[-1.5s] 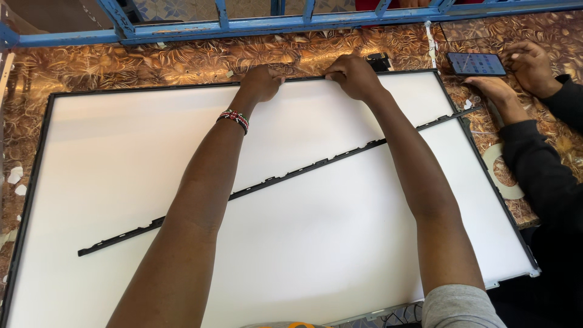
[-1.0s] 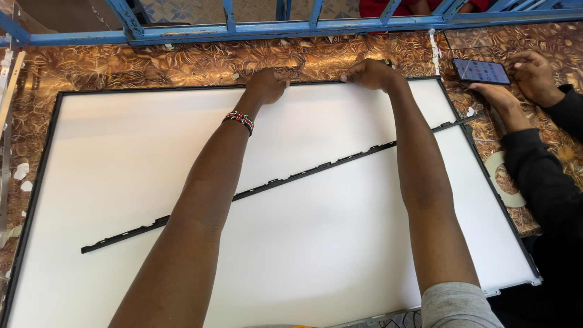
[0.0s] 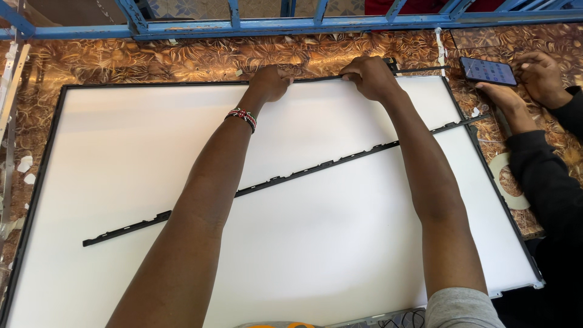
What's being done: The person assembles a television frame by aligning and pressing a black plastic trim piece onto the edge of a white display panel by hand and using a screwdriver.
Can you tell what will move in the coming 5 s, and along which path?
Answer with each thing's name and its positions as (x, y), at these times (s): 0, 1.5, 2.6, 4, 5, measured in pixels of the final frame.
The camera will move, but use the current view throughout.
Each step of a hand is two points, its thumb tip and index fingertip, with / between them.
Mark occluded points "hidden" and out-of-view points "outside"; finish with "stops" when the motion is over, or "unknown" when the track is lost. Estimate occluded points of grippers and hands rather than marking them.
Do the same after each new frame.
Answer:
long thin black plastic edge trim: (253, 82) (252, 83) (249, 82) (241, 84) (242, 85)
right hand: (347, 75)/(339, 73) (342, 76)/(346, 80) (381, 75)/(386, 75) (434, 69)/(437, 71) (443, 73)/(443, 73)

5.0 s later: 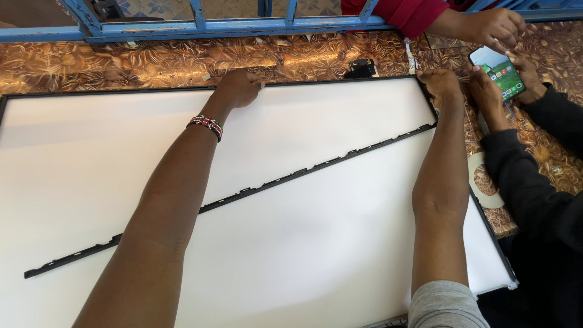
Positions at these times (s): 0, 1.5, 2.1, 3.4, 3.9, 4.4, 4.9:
long thin black plastic edge trim: (214, 87) (197, 63) (197, 63) (232, 79) stops
left hand: (258, 82)/(261, 82) (172, 281)/(180, 238) (280, 223)/(274, 193) (417, 84)/(419, 84) (411, 86)/(426, 82) (425, 85)/(415, 92) (417, 85)/(398, 79)
right hand: (418, 72)/(418, 73) (481, 226)/(491, 251) (493, 228)/(495, 253) (429, 87)/(432, 88) (438, 84)/(443, 84) (435, 87)/(436, 91) (430, 92)/(432, 96)

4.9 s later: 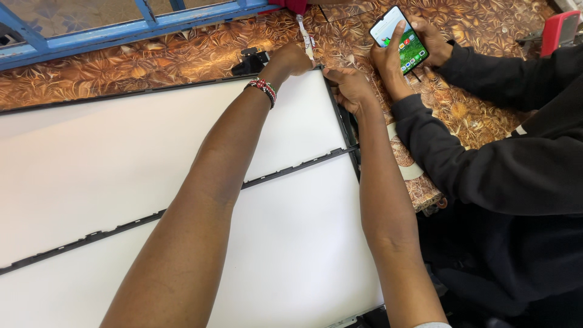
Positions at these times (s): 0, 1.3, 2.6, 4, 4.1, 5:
left hand: (313, 63)/(297, 61) (294, 65)/(278, 60) (275, 69)/(277, 71) (279, 63)/(284, 69) (287, 65)/(284, 65) (266, 71)/(262, 66)

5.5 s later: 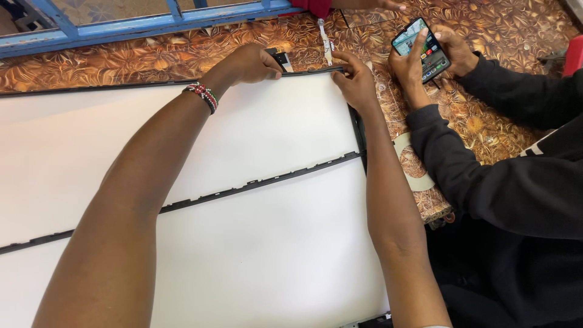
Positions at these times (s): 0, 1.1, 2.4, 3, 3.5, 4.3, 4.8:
left hand: (281, 75)/(282, 73) (337, 67)/(319, 71) (336, 68)/(326, 73) (327, 68)/(320, 67) (333, 72)/(311, 71) (324, 70)/(324, 74) (324, 73)/(327, 66)
right hand: (334, 72)/(330, 53) (339, 79)/(342, 73) (340, 71)/(347, 74) (338, 69)/(354, 82) (344, 68)/(344, 73) (344, 67)/(348, 69) (338, 64)/(341, 68)

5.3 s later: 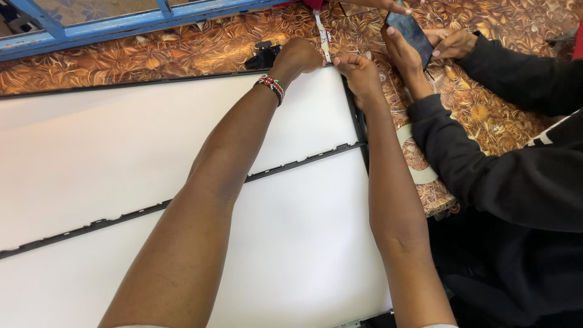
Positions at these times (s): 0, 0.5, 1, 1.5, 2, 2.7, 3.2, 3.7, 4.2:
left hand: (315, 63)/(310, 65) (328, 58)/(310, 57) (341, 55)/(314, 66) (342, 60)/(315, 71) (327, 65)/(307, 58) (319, 68)/(309, 56) (320, 62)/(307, 56) (321, 63)/(311, 59) (329, 63)/(311, 55)
right hand: (333, 59)/(339, 62) (340, 67)/(347, 66) (339, 63)/(351, 67) (360, 55)/(364, 57) (344, 62)/(345, 65) (339, 76)/(344, 80) (338, 62)/(348, 75) (331, 62)/(343, 74) (333, 60)/(337, 69)

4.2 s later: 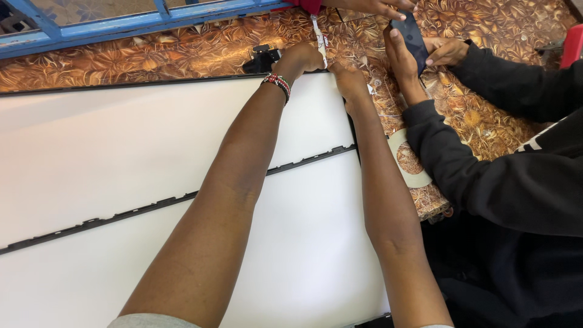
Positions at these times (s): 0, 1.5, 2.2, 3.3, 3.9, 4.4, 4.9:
left hand: (326, 66)/(309, 58) (269, 70)/(271, 68) (274, 69)/(275, 69) (281, 72)/(283, 69) (273, 68)/(265, 81) (255, 72)/(238, 64) (264, 71)/(240, 66)
right hand: (331, 64)/(334, 73) (326, 61)/(324, 66) (327, 62)/(324, 67) (327, 61)/(324, 67) (327, 61)/(325, 68) (330, 62)/(325, 62) (337, 71)/(341, 75)

